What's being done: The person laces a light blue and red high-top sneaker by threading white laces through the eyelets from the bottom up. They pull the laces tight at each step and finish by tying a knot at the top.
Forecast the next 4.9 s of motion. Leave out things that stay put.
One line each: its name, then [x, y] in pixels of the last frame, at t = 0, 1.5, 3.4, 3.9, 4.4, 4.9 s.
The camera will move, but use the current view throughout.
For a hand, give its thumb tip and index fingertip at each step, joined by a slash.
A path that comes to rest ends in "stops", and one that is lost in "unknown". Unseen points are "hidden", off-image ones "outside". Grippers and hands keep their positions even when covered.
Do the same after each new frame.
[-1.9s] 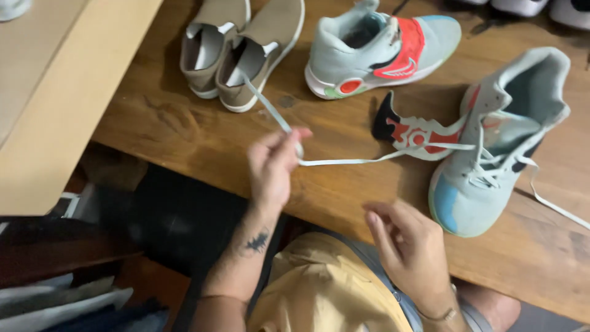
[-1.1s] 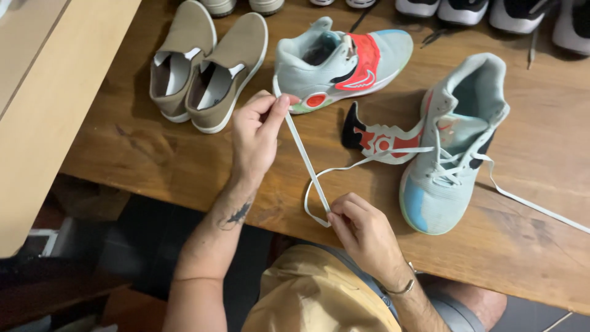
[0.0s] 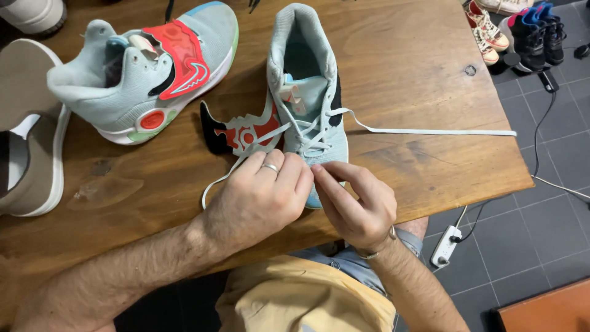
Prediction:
white shoelace: [281, 134] [331, 110] hidden [311, 114] [311, 108] [307, 109]
left hand: [300, 164]/[290, 181] [315, 106]/[326, 93] unknown
right hand: [323, 175]/[317, 168] [340, 88]/[347, 88] [330, 104]/[322, 87] [339, 101]/[324, 85] [345, 90]/[324, 83] [332, 102]/[338, 84]

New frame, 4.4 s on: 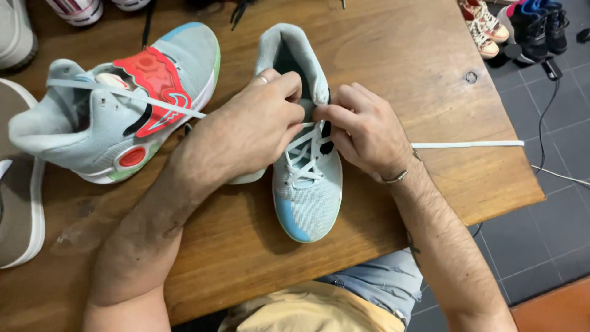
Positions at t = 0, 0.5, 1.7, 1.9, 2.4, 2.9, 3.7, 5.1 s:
white shoelace: [304, 138] [300, 140] [302, 140] [304, 141] [304, 143] [301, 144] [377, 176] [405, 137]
left hand: [306, 131]/[290, 125] [298, 123]/[281, 125] [296, 127]/[283, 122] [295, 124]/[282, 123] [294, 120]/[282, 122] [298, 118]/[287, 119] [378, 183]/[381, 175] [323, 40]/[304, 61]
right hand: [340, 118]/[316, 113] [327, 132]/[331, 114] [334, 139]/[350, 152] [333, 139]/[332, 151] [327, 137]/[346, 144] [320, 141]/[344, 155] [377, 182]/[377, 196] [504, 230]/[483, 242]

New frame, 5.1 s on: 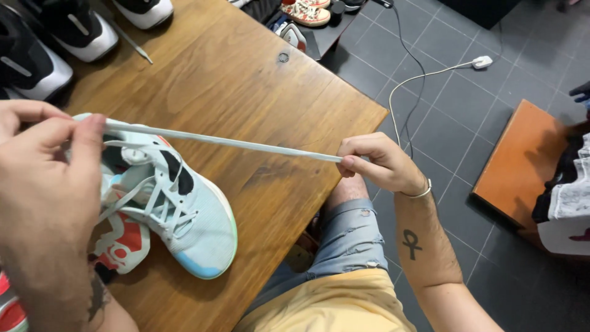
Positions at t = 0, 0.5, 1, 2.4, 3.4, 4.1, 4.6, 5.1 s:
white shoelace: [221, 141] [263, 145] [320, 179] [144, 216] [166, 214] [155, 215] [162, 199] [168, 183]
left hand: [96, 114]/[97, 137] [137, 126]/[129, 137] [266, 163]/[257, 151] [138, 252]/[144, 249] [129, 203]/[125, 207] [150, 201]/[119, 202] [146, 203]/[121, 203] [159, 206]/[126, 201]
right hand: [343, 158]/[345, 175] [406, 152]/[402, 172] [505, 200]/[505, 203] [157, 244]/[158, 245] [143, 196]/[126, 194] [145, 177]/[137, 174] unknown

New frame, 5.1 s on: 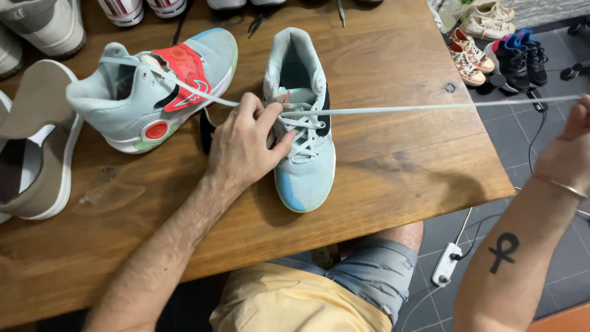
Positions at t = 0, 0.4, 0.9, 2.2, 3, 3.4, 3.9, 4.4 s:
white shoelace: [311, 122] [320, 117] [313, 117] [324, 118] [318, 103] [301, 125] [307, 119] [307, 119]
left hand: [294, 133]/[279, 113] [304, 132]/[294, 122] [299, 124]/[282, 126] [318, 141]/[322, 104] [299, 145]/[289, 98] [292, 97]/[284, 82] [315, 72]/[309, 76] [317, 77]/[311, 80]

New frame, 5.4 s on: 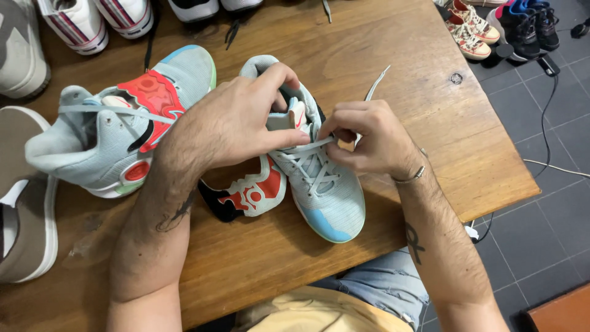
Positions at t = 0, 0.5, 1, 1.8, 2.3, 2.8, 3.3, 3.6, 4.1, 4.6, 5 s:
white shoelace: [312, 146] [323, 150] [308, 154] [327, 162] [317, 162] [304, 174] [314, 147] [307, 175] [280, 185] [272, 173] [259, 186]
left hand: [305, 140]/[293, 92] [301, 141]/[293, 140] [288, 163]/[291, 145] [311, 175]/[304, 179] [278, 185]/[278, 191] [275, 208]/[265, 214] [222, 189]/[218, 209] [216, 196]/[228, 208] [186, 241]/[173, 249] [178, 226]/[179, 210] [186, 234]/[184, 233]
right hand: [333, 141]/[322, 142] [340, 143]/[346, 137] [323, 150]/[330, 160] [339, 160]/[340, 150] [355, 151]/[363, 146] [345, 148]/[355, 141] [407, 96]/[421, 98] [382, 129]/[387, 126] [342, 159]/[343, 155] [331, 153]/[336, 147] [334, 154]/[339, 145]

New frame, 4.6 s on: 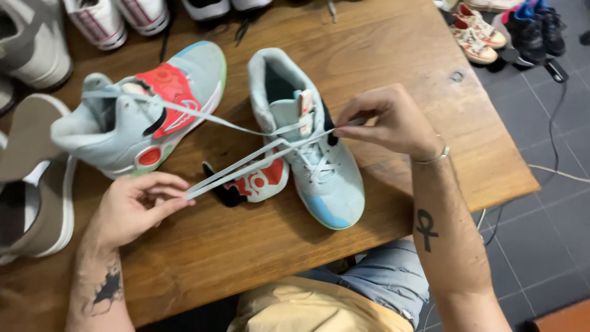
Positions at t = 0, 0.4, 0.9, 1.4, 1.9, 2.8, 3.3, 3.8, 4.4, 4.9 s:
white shoelace: [277, 155] [264, 166] [271, 167] [271, 170] [306, 155] [300, 149] [308, 140] [321, 122] [310, 147] [304, 148]
left hand: [187, 204]/[187, 189] [194, 211]/[192, 210] [190, 212]/[192, 213] [187, 216]/[187, 222] [303, 163]/[304, 148] [297, 174]/[289, 178] [295, 175]/[281, 181] [294, 174]/[283, 179] [286, 143]/[288, 152] [278, 134]/[280, 139]
right hand: [333, 134]/[338, 129] [336, 137]/[341, 128] [334, 142]/[337, 134] [336, 140]/[329, 142] [315, 161]/[313, 148] [301, 119]/[303, 112] [330, 106]/[346, 91] [505, 36]/[522, 30] [320, 107]/[323, 109] [310, 122]/[308, 116]

